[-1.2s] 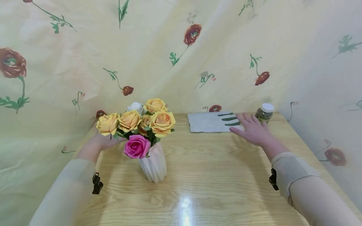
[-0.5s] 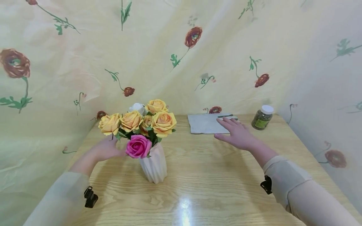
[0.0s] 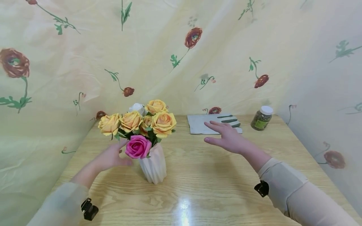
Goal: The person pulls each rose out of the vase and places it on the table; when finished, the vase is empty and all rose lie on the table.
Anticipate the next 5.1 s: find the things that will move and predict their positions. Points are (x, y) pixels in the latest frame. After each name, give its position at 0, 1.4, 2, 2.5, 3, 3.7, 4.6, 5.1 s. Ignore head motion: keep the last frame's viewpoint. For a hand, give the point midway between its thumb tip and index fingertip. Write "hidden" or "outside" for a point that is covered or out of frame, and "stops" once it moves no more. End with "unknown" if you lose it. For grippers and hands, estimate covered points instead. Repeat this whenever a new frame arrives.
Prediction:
yellow rose: (163, 124) (163, 124) (160, 125) (161, 126) (168, 117) (194, 92) (234, 79) (244, 82)
left hand: (139, 150) (148, 158) stops
right hand: (211, 131) (175, 142) (165, 137) (164, 133) (170, 127) (189, 105) (225, 91) (235, 94)

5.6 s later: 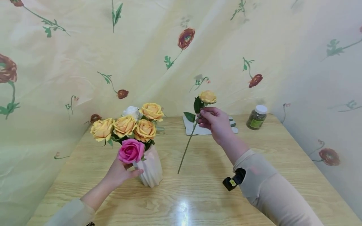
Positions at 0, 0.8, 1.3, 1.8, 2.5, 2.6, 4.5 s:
yellow rose: (207, 98) (179, 128) (176, 137) (175, 143) (173, 144) (173, 144) hidden
right hand: (207, 111) (185, 139) (181, 148) (181, 152) (182, 154) (182, 153) (157, 127)

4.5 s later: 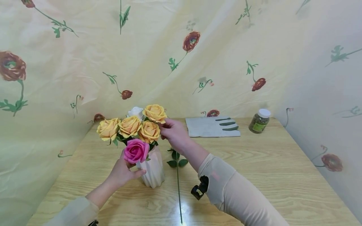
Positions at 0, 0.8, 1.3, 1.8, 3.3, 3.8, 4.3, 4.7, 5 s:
yellow rose: (155, 114) (163, 105) (172, 99) (193, 95) (235, 96) (222, 103) (204, 116) (197, 127) (193, 132)
right hand: (161, 128) (164, 122) (170, 117) (186, 110) (228, 106) (220, 117) (207, 130) (201, 140) (198, 146)

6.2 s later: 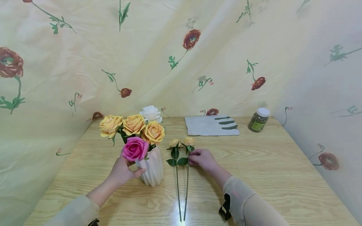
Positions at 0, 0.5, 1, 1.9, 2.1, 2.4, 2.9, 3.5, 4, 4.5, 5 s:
white rose: (150, 114) (150, 114) (150, 114) (150, 114) (150, 114) (150, 114) (152, 112) (157, 105) (170, 96) (192, 89) (213, 87)
right hand: (194, 157) (194, 156) (184, 143) (164, 129) (163, 129) (160, 130) (158, 126) (161, 120) (170, 112) (188, 103) (207, 97)

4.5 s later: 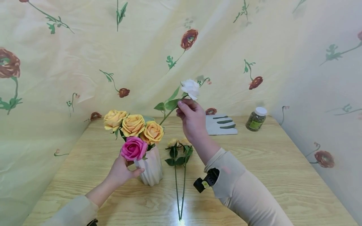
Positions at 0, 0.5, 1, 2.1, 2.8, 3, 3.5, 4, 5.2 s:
white rose: (190, 89) (211, 87) (227, 88) (208, 116) (201, 136) (200, 139) (198, 143) stops
right hand: (186, 102) (205, 97) (221, 97) (210, 127) (206, 147) (205, 150) (204, 154) (205, 150) (167, 138)

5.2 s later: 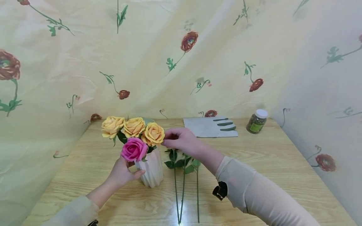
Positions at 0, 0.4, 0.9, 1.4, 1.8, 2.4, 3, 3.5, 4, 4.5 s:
yellow rose: (153, 134) (153, 134) (153, 133) (159, 125) (161, 119) (173, 107) (192, 97) (212, 95) (228, 99) (239, 104)
right hand: (166, 141) (161, 142) (158, 140) (163, 132) (163, 127) (169, 117) (187, 107) (205, 103) (221, 103) (232, 107)

